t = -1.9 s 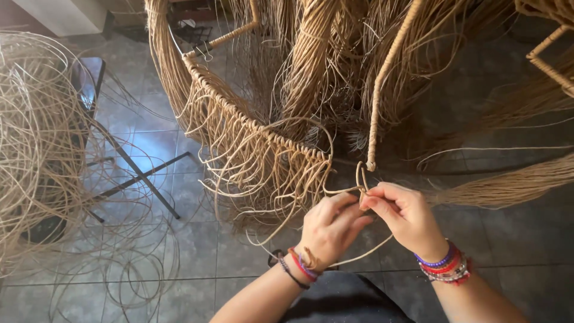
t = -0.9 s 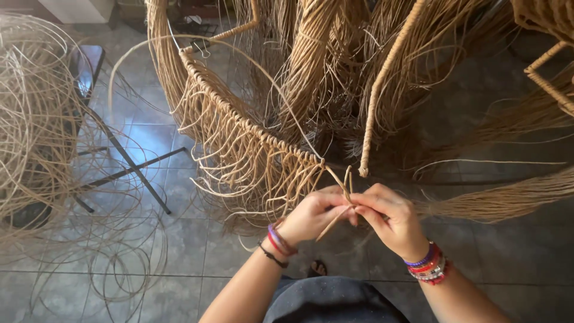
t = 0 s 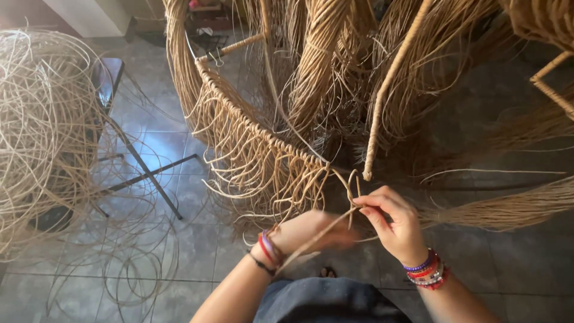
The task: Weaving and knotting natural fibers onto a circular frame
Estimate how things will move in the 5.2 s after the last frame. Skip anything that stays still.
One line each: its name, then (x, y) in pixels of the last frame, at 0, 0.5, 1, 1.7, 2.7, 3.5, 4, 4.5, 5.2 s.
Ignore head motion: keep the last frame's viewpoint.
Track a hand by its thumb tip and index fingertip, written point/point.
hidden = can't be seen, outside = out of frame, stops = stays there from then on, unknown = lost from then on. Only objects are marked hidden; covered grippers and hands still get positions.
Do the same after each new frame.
tan fiber strand: (352, 206) (347, 208) (342, 206) (333, 197) (331, 204) (330, 177) (329, 171) (322, 194) (321, 199)
left hand: (346, 236)/(342, 249) (343, 233)/(335, 242) (341, 235)/(343, 237) (331, 222)/(325, 228) (311, 210)/(323, 186) (294, 102)/(298, 137) (282, 93)/(290, 123) (301, 215)/(311, 237) (304, 221)/(300, 242)
right hand: (364, 207)/(356, 202) (358, 208)/(351, 204) (352, 209)/(348, 206) (343, 208)/(340, 205) (341, 208)/(340, 206) (344, 204)/(331, 196) (340, 205)/(328, 201) (327, 229)/(320, 214) (338, 176)/(348, 182)

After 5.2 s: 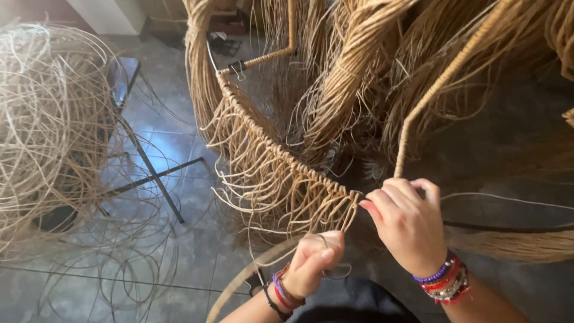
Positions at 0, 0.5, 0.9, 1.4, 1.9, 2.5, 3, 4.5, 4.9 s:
tan fiber strand: (347, 224) (328, 219) hidden hidden hidden hidden hidden hidden hidden
tan fiber strand: hidden hidden hidden hidden hidden outside (41, 167) (65, 113) (68, 112)
left hand: (330, 248)/(321, 268) (303, 244)/(310, 250) (171, 246)/(168, 248) (6, 207)/(12, 202) outside outside/(7, 144) (16, 146)/(16, 152) (29, 95)/(23, 93) (63, 108)/(66, 106)
right hand: (362, 199)/(374, 206) (360, 209)/(363, 194) (195, 248)/(188, 237) (53, 216)/(38, 204) (56, 149)/(26, 138) outside (61, 133)/(59, 148) (101, 123)/(108, 137) (87, 123)/(92, 132)

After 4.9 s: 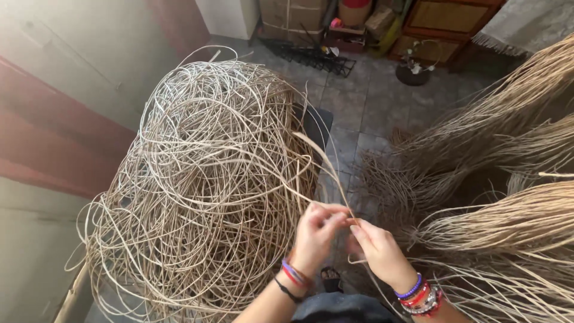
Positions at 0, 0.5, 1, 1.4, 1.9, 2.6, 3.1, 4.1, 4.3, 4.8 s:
tan fiber strand: (332, 210) (316, 204) (329, 223) (307, 197) (286, 187) (289, 192) (294, 186) (333, 202) (338, 201) (338, 205)
left hand: (344, 215)/(346, 212) (325, 206)/(334, 201) (287, 188)/(297, 194) (271, 194)/(270, 201) (273, 204)/(268, 202) (292, 218)/(289, 220) (299, 201)/(323, 182) (273, 167)/(294, 163) (327, 209)/(371, 235) (271, 171)/(281, 174)
right hand: (354, 228)/(344, 232) (342, 220)/(332, 215) (367, 234)/(363, 248) (325, 213)/(321, 219) (321, 213)/(325, 183) (296, 191)/(291, 196) (310, 197)/(307, 198) (388, 227)/(396, 250) (376, 228)/(381, 250) (386, 226)/(387, 236)

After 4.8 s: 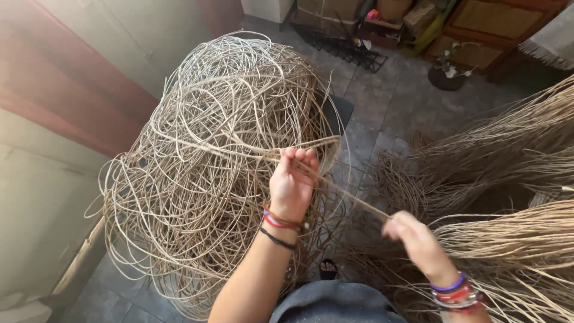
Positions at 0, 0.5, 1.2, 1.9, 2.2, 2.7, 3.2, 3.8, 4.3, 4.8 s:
tan fiber strand: (345, 194) (322, 192) (332, 180) (333, 189) (323, 192) (334, 196) (330, 178) (334, 187) (344, 201) (348, 211)
left hand: (285, 150)/(293, 154) (296, 161)/(302, 168) (277, 154)/(284, 161) (306, 166)/(314, 175) (288, 165)/(303, 163) (295, 167)/(313, 167) (293, 160)/(307, 167) (325, 182)/(338, 189) (325, 186)/(334, 193) (316, 179)/(324, 191)
right hand: (391, 222)/(390, 232) (364, 225)/(365, 214) (380, 223)/(384, 226) (345, 209)/(341, 202) (357, 208)/(357, 221) (367, 211)/(361, 219) (368, 212)/(358, 208) (355, 208)/(345, 206) (364, 212)/(353, 212) (388, 239)/(374, 240)

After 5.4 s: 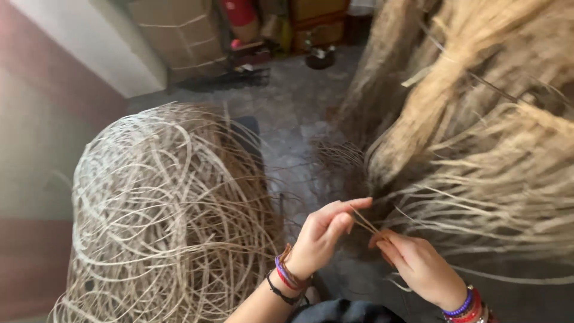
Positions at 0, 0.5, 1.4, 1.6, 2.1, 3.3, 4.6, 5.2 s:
tan fiber strand: (366, 224) (482, 288) outside outside outside outside outside outside
left hand: (349, 215)/(367, 201) (482, 269)/(495, 281) (548, 305)/(543, 301) outside outside outside outside outside
right hand: (382, 242)/(372, 246) (488, 305)/(477, 308) outside outside outside outside outside outside

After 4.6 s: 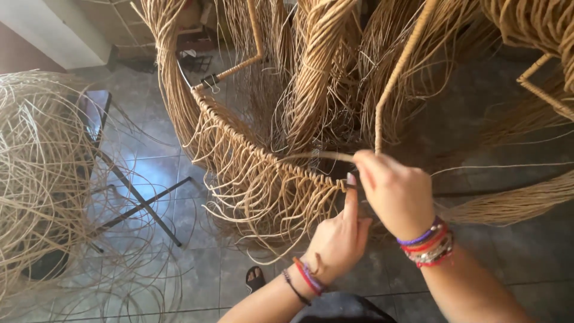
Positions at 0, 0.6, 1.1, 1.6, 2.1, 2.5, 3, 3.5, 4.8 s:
tan fiber strand: (336, 156) (369, 193) (370, 203) (371, 203) (363, 220) (369, 217) (362, 219) (365, 204) (352, 205)
left hand: (369, 221)/(348, 180) (354, 220)/(355, 222) (365, 236)/(371, 224) (353, 183)/(346, 175) (340, 241)/(341, 236) (367, 255)/(367, 228) (318, 235)/(309, 232) (268, 205)/(268, 194) (265, 192)/(269, 174)
right hand: (361, 163)/(361, 162) (387, 222)/(385, 200) (372, 236)/(367, 227) (379, 217)/(373, 209) (379, 216)/(376, 230) (375, 218)/(377, 233) (373, 224)/(363, 230) (379, 221)/(364, 225) (358, 226)/(342, 227)

